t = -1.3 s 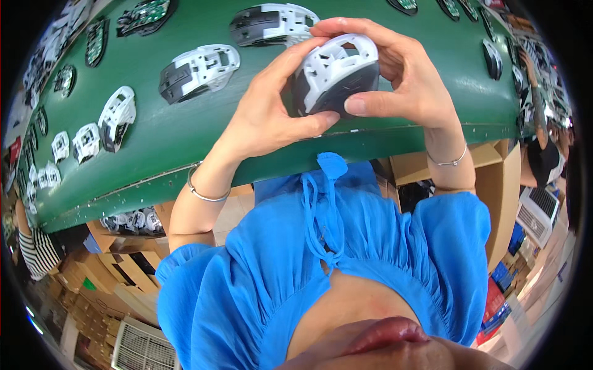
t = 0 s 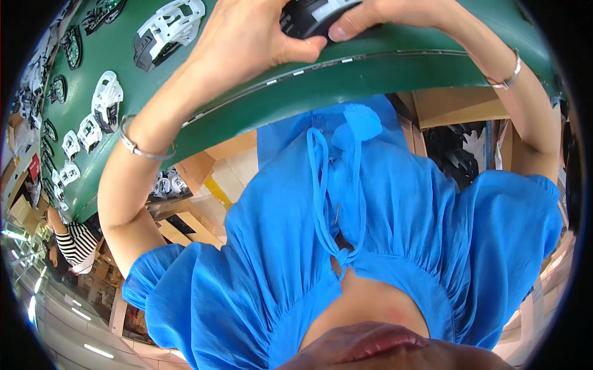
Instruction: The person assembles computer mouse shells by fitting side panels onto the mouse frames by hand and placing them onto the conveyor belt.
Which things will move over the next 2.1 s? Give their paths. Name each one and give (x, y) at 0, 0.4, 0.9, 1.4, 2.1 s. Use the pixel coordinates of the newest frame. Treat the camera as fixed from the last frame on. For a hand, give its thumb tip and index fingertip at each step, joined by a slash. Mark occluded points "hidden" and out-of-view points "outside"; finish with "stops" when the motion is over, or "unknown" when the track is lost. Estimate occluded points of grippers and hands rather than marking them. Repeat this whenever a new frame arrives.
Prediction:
black and white assembled mouse shell: (320, 13) (328, 6) (362, 11) hidden hidden
left hand: (314, 43)/(294, 7) (297, 42)/outside (320, 40)/outside outside outside
right hand: (346, 35)/outside (363, 18)/outside (386, 33)/outside unknown

